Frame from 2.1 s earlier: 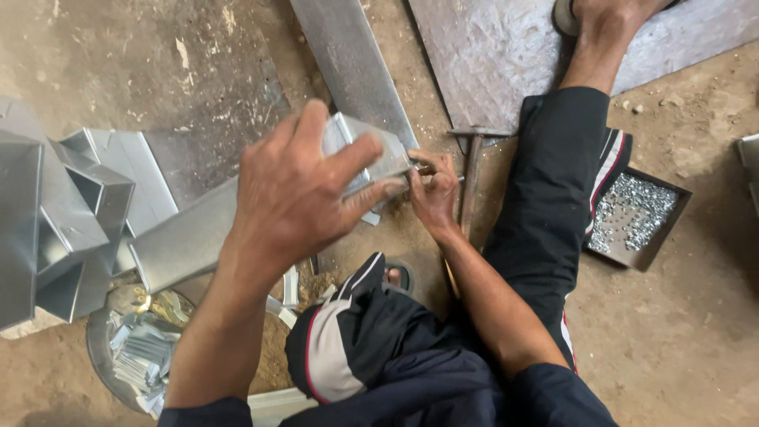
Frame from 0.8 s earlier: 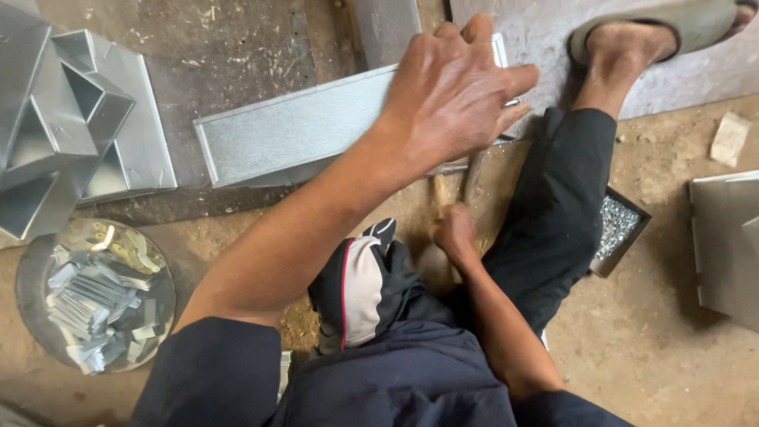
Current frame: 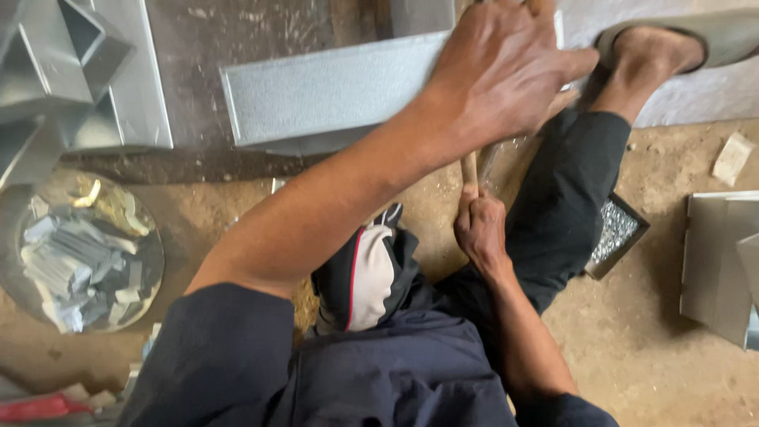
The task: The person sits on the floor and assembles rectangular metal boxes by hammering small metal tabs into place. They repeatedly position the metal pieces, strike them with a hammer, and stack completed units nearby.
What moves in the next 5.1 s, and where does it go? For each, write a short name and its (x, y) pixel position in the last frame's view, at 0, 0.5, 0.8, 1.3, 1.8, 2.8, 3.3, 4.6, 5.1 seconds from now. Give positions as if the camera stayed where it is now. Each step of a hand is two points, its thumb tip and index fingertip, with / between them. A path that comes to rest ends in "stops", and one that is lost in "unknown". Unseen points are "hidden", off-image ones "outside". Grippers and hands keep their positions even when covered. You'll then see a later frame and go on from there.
rectangular sheet-metal box: (385, 85) (390, 90) (389, 96) (384, 91) (381, 92) (388, 89) (385, 90) hidden (370, 85)
hammer with light wooden handle: (470, 172) (468, 179) (462, 183) (452, 194) (503, 199) (474, 191) (459, 180) (440, 199) (440, 199)
left hand: (561, 85)/(560, 62) (568, 85)/(571, 71) (567, 79)/(570, 66) (554, 79)/(561, 60) (567, 75)/(569, 61) (553, 81)/(558, 67) (549, 89)/(559, 68) (315, 245)/(299, 224) (332, 225)/(326, 200)
right hand: (467, 184)/(467, 210) (465, 185)/(465, 208) (463, 184)/(463, 212) (441, 209)/(453, 226) (473, 202)/(468, 204) (463, 199)/(460, 208) (455, 200)/(453, 216) unknown

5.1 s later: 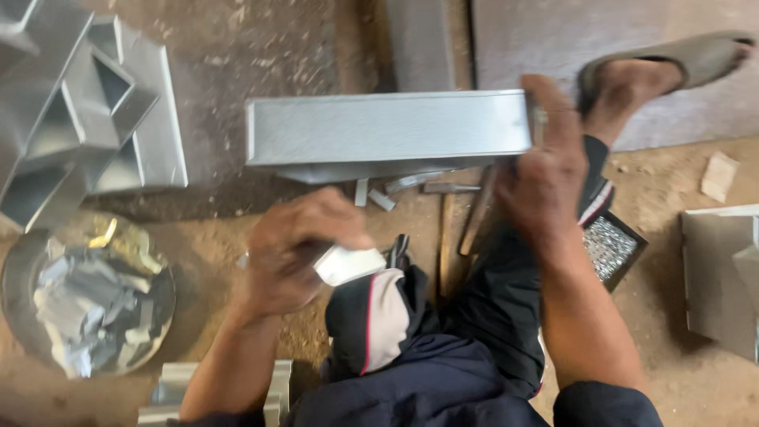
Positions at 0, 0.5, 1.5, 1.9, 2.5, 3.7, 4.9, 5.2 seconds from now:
rectangular sheet-metal box: (389, 130) (395, 140) (395, 140) (405, 141) (403, 140) (404, 130) (405, 125) (407, 125)
hammer with light wooden handle: (446, 231) (446, 231) (446, 231) (446, 231) (446, 231) (487, 241) (557, 228) (449, 248)
small rounded metal tab: (350, 263) (549, 91) (563, 116) (564, 111) (534, 136) (511, 123) (516, 135) (520, 133)
left hand: (359, 266)/(356, 243) (561, 73)/(554, 69) (579, 84)/(580, 52) (578, 82)/(584, 57) (549, 94)/(566, 74) (513, 141)/(532, 126) (523, 145)/(537, 138) (520, 148)/(535, 138)
right hand: (505, 141)/(510, 132) (558, 144)/(600, 94) (560, 128)/(567, 109) (541, 127)/(560, 95) (525, 166)/(557, 138) (474, 244)/(474, 249) (542, 245)/(542, 268) (439, 241)/(456, 233)

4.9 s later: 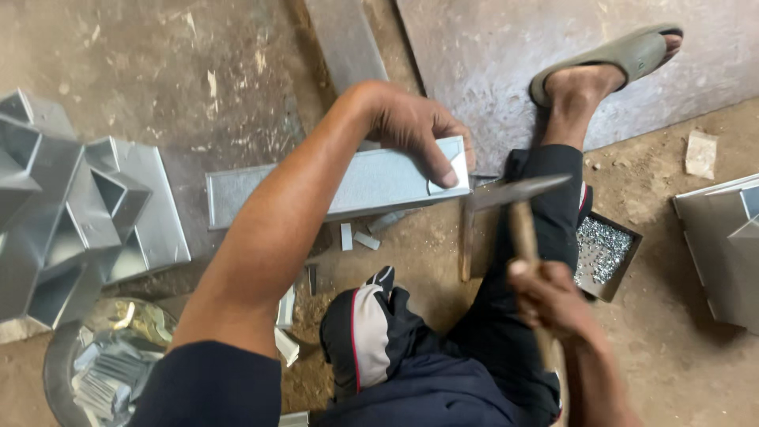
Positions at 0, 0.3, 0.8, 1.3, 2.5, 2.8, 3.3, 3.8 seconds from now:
rectangular sheet-metal box: (344, 185) (346, 185) (347, 184) (348, 191) (316, 196) (319, 188) (336, 191) (338, 188)
hammer with light wooden handle: (525, 243) (437, 277) (436, 284) (436, 284) (436, 284) (436, 284) (436, 284) (427, 278)
left hand: (451, 183)/(469, 171) (448, 186)/(467, 171) (450, 183)/(466, 171) (418, 201)/(443, 132) (451, 186)/(474, 139) (459, 188)/(470, 139) (486, 159)/(475, 129) (490, 151)/(477, 125)
right hand: (515, 262)/(522, 284) (426, 272)/(442, 261) (462, 182)/(472, 163) (469, 176)/(467, 159) (425, 190)/(429, 179) (424, 185)/(427, 180) (422, 177)/(428, 173) (425, 290)/(439, 289)

